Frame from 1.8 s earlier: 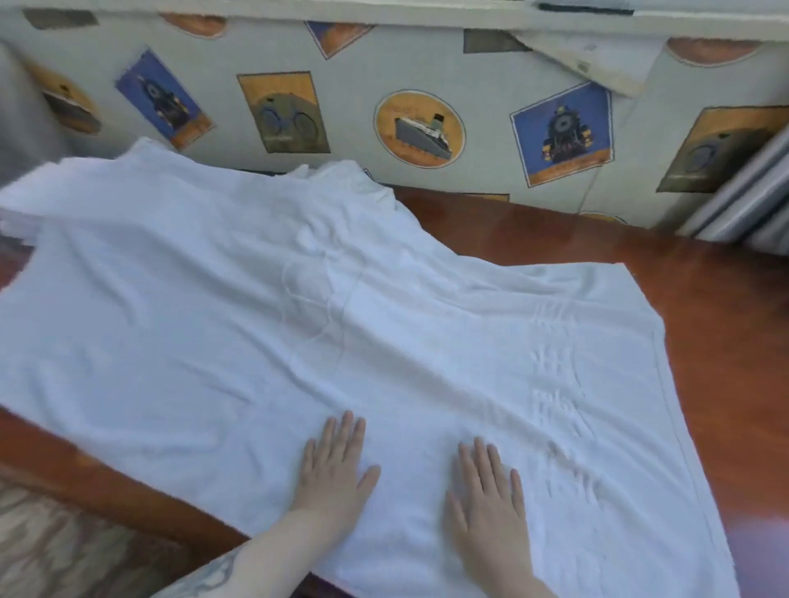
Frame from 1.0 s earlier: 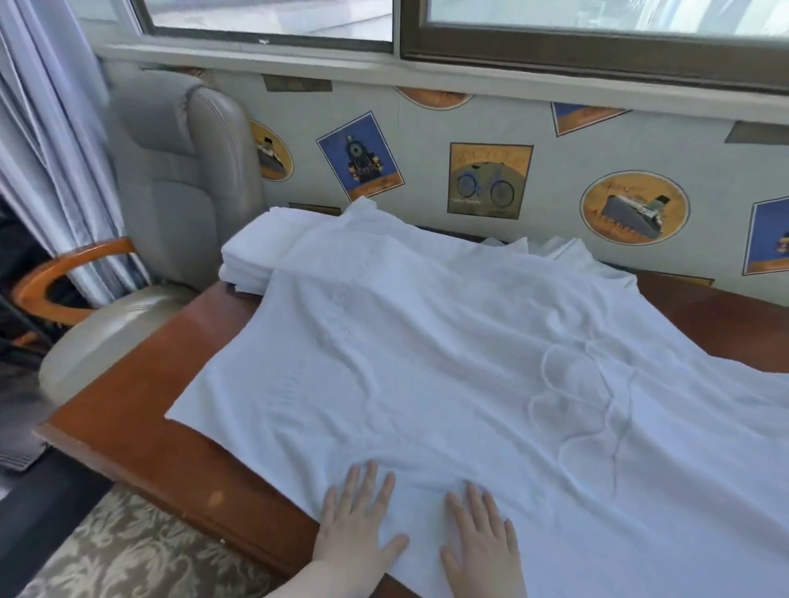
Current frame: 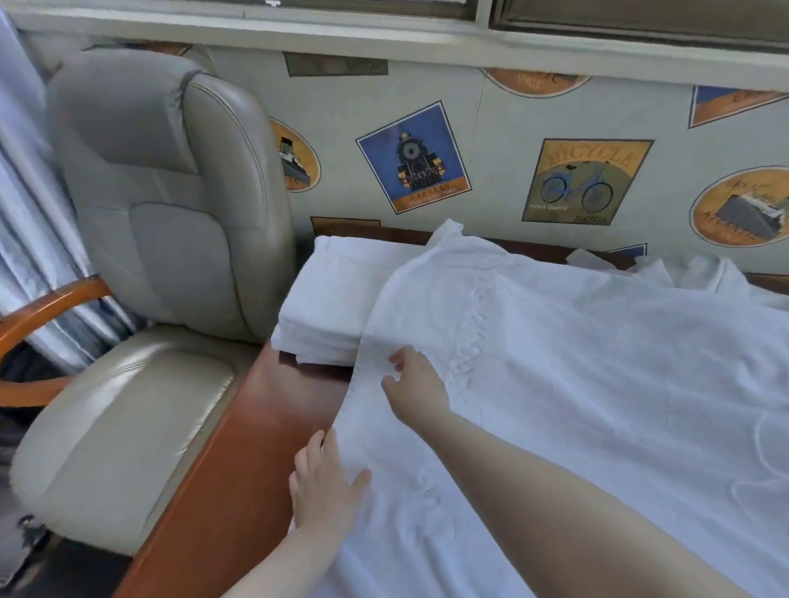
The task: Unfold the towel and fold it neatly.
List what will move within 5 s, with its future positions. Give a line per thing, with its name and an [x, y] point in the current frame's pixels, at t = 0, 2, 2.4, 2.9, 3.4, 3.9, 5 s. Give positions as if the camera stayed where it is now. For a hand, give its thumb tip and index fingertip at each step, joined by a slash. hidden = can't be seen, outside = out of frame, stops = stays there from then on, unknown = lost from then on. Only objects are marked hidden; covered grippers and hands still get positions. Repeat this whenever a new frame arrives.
large white embossed bath towel: [629, 407] hidden hidden outside outside outside outside

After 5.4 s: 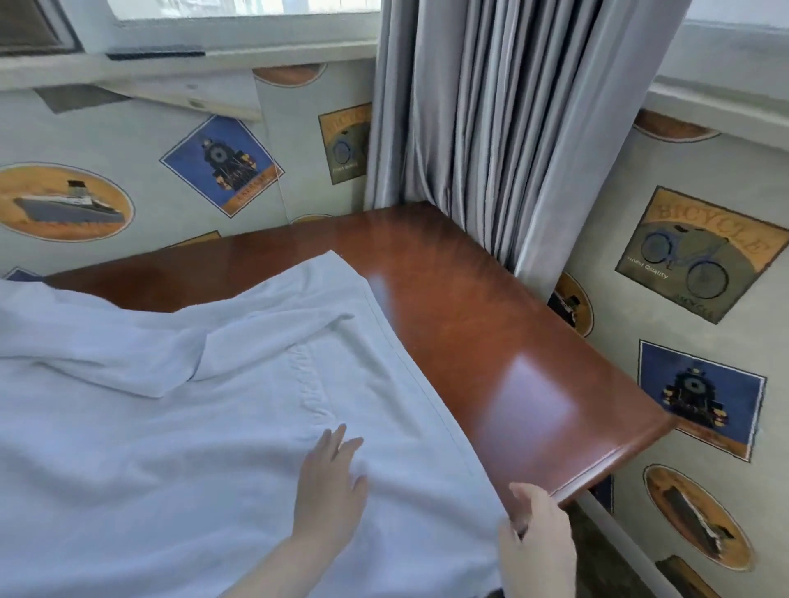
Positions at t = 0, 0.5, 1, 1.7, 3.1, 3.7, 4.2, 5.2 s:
large white embossed bath towel: [185, 444] [200, 437] [200, 437] [180, 447] [208, 426] [265, 408] [214, 444] [204, 487]
left hand: [361, 465]/[360, 428] [262, 404]/[249, 375] [261, 421]/[253, 385] [253, 418]/[250, 395] [281, 348]/[272, 327] [303, 359]/[298, 335] [428, 483]/[420, 443] [477, 584]/[492, 541]
right hand: [498, 528]/[504, 489] [310, 405]/[306, 368] [296, 389]/[302, 374] [261, 369]/[253, 358] [333, 257]/[353, 260] [418, 452]/[439, 443] [477, 486]/[489, 505] [500, 553]/[516, 548]

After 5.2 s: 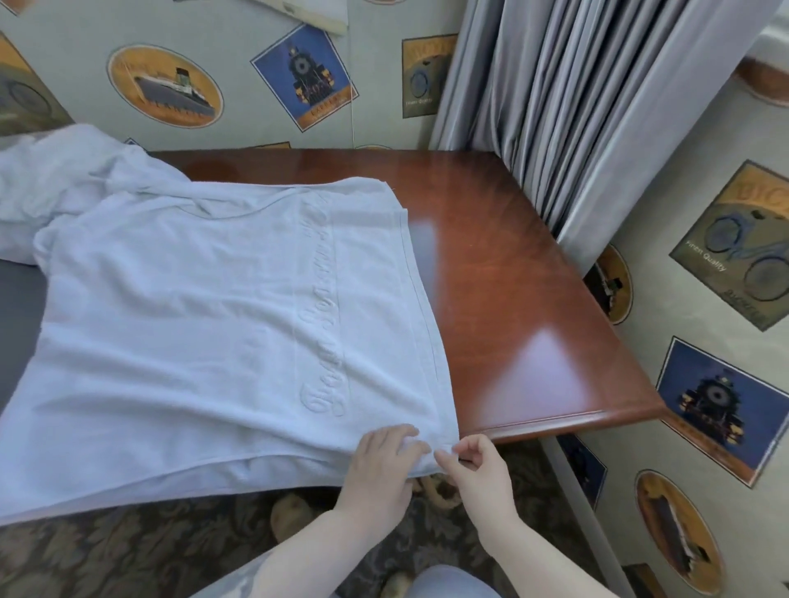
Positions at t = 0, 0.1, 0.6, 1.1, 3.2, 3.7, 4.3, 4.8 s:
large white embossed bath towel: [228, 339] [231, 335] [236, 333] [219, 331] [110, 326] [102, 330] outside outside
left hand: [407, 467]/[432, 440] [434, 467]/[447, 446] [452, 452]/[455, 455] [422, 389]/[430, 385] [28, 519]/[52, 484] outside outside outside
right hand: [437, 453]/[453, 455] [442, 454]/[449, 451] [451, 459]/[461, 468] [419, 400]/[425, 367] outside outside outside outside

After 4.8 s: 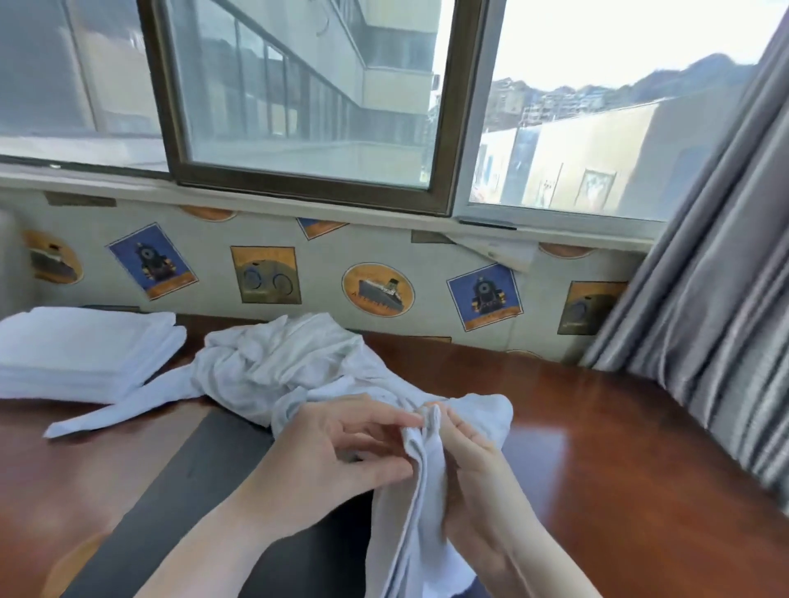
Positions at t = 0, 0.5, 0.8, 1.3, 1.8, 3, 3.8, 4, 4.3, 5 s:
large white embossed bath towel: [419, 487] [440, 489] [427, 498] [425, 515] [430, 512] [424, 468] [409, 410] [412, 368] [470, 304] [607, 106]
left hand: [408, 461]/[425, 425] [390, 416]/[409, 410] [420, 434]/[431, 431] [445, 427]/[481, 394] [451, 410]/[456, 409] [399, 356]/[400, 346] [356, 283]/[361, 275] [357, 233]/[360, 226] [388, 132]/[393, 123] outside
right hand: [424, 407]/[387, 415] [471, 401]/[476, 416] [450, 405]/[443, 428] [439, 408]/[419, 408] [489, 434]/[497, 438] [472, 591]/[471, 535] [520, 475]/[558, 465] [546, 380]/[582, 364] [653, 236]/[675, 208] outside

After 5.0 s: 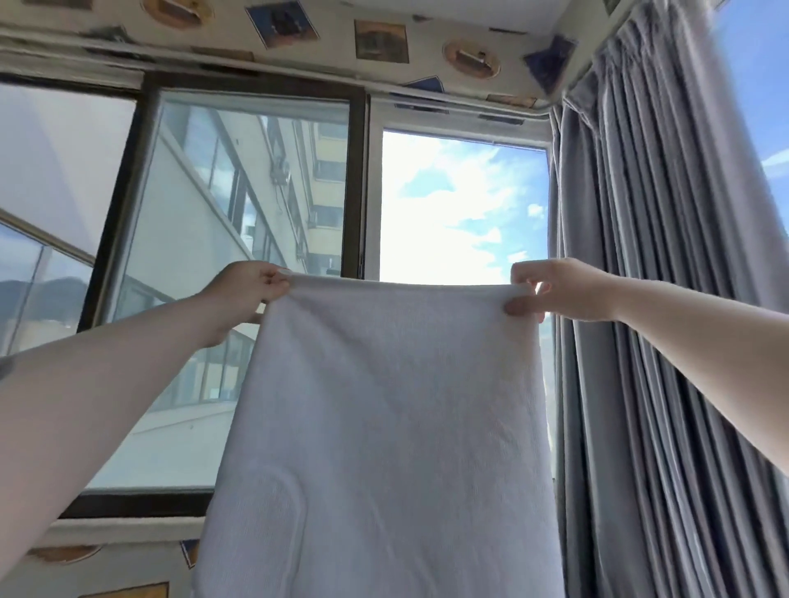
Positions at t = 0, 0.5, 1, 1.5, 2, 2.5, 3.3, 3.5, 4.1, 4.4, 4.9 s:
large white embossed bath towel: [394, 493] [407, 560] outside outside outside outside outside hidden outside outside outside
left hand: [286, 282]/[293, 280] [277, 281]/[281, 280] [320, 366]/[323, 357] [277, 522]/[291, 507] unknown
right hand: [502, 307]/[525, 303] [504, 290]/[514, 277] [538, 368]/[535, 362] [444, 345]/[433, 347] outside outside outside outside outside unknown

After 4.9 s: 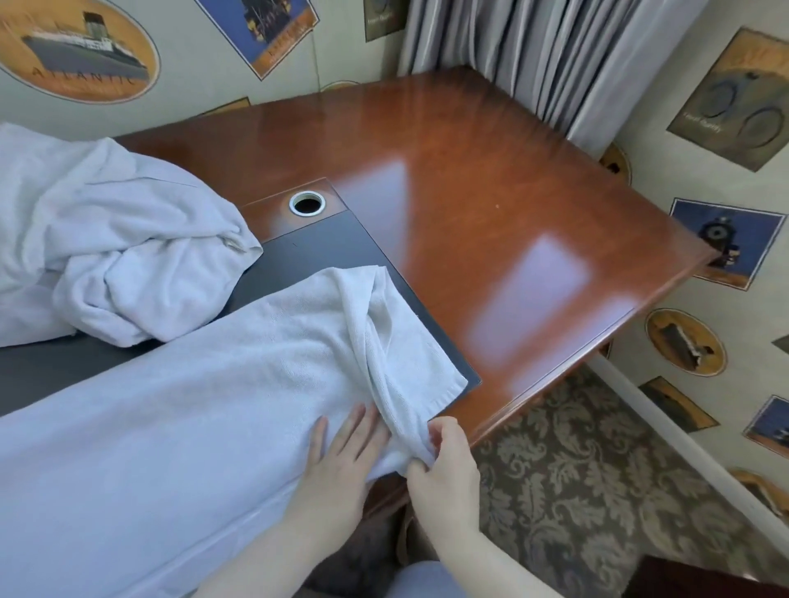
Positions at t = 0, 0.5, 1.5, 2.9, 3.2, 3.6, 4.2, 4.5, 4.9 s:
large white embossed bath towel: [185, 456] [187, 451] [196, 446] [212, 437] [260, 453] [225, 438] [239, 410] [236, 420] [229, 417]
left hand: [357, 507]/[380, 437] [385, 457]/[384, 399] [246, 329]/[302, 322] [405, 326]/[427, 317] [374, 286]/[402, 297] [342, 291]/[342, 270] [359, 242]/[361, 230] [374, 258]/[361, 247] [370, 253]/[361, 253]
right hand: [418, 461]/[418, 436] [464, 379]/[448, 383] [431, 360]/[444, 368] [456, 375]/[448, 369] [438, 386]/[433, 371] [440, 413]/[457, 397] [415, 367]/[435, 385] [423, 362]/[425, 380] [430, 353]/[442, 368]

